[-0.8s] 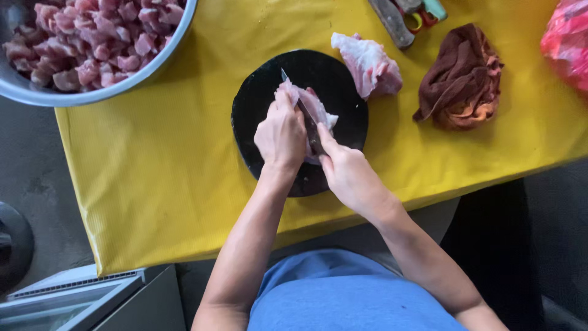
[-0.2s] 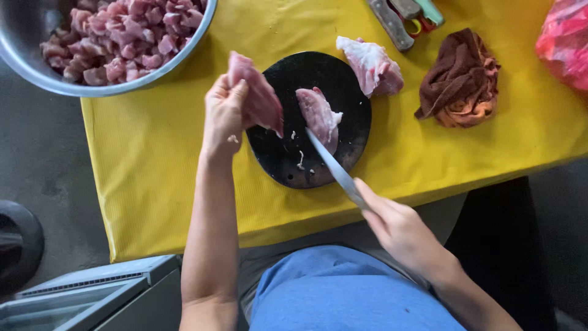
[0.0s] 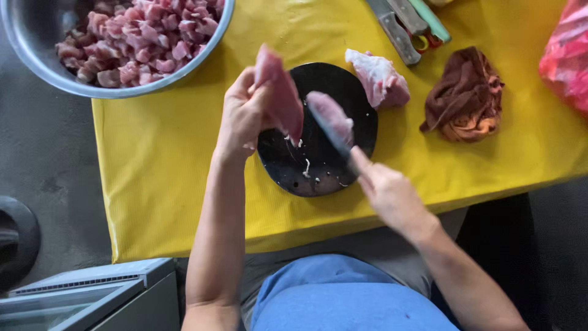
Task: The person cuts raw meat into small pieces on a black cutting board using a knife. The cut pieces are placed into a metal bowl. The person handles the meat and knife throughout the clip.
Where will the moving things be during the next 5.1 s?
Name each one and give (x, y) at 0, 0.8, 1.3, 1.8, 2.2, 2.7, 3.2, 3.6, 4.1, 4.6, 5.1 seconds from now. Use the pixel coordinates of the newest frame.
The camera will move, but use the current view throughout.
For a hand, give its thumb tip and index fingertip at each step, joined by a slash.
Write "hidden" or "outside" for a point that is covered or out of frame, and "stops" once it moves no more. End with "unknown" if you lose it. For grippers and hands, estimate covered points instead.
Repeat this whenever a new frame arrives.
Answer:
kitchen knife: (340, 147) (321, 121) (306, 105) (310, 112) (359, 182) (317, 131) (310, 122) (312, 134) (315, 139) (368, 187) (344, 148)
lean meat slab / strips: (280, 95) (303, 117) (301, 119) (302, 115) (301, 117) (309, 118) (301, 113) (302, 123) (305, 125) (305, 120) (311, 117)
pink meat piece: (333, 116) (352, 91) stops
left hand: (272, 83)/(274, 77) (298, 112)/(294, 100) (297, 111)/(295, 102) (295, 111)/(293, 100) (279, 109)/(277, 98) (298, 120)/(296, 111) (293, 119)/(289, 111) (295, 133)/(293, 123) (294, 129)/(291, 120) (288, 139)/(285, 126) (297, 169)/(307, 160)
right hand: (360, 178)/(355, 147) (338, 154)/(329, 120) (327, 144)/(320, 109) (334, 153)/(326, 119) (384, 222)/(377, 184) (342, 169)/(332, 134) (335, 157)/(323, 124) (340, 168)/(327, 136) (339, 171)/(328, 138) (399, 227)/(385, 191) (374, 184)/(362, 153)

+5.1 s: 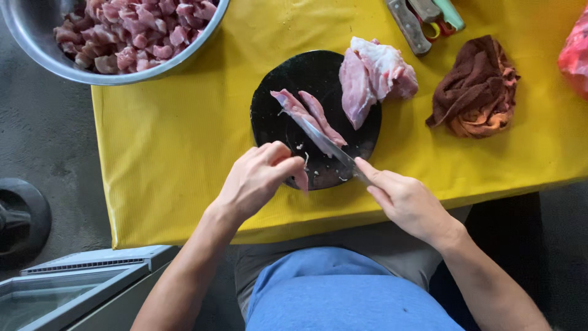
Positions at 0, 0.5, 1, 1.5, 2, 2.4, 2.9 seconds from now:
kitchen knife: (338, 153) (398, 159) (391, 151) (351, 142) (367, 148) (344, 157) (323, 135)
lean meat slab / strips: (305, 120) (323, 132) (309, 95) (294, 119) (295, 130) stops
left hand: (289, 173)/(299, 164) (312, 129)/(329, 111) (309, 119)/(305, 93) (293, 119)/(288, 113) (296, 114)/(294, 109) (306, 137)/(294, 111) (306, 131)/(297, 118)
right hand: (368, 191)/(356, 158) (412, 205)/(414, 169) (405, 202)/(408, 165) (369, 184)/(366, 150) (379, 185)/(379, 152) (360, 189)/(354, 156) (349, 170)/(337, 138)

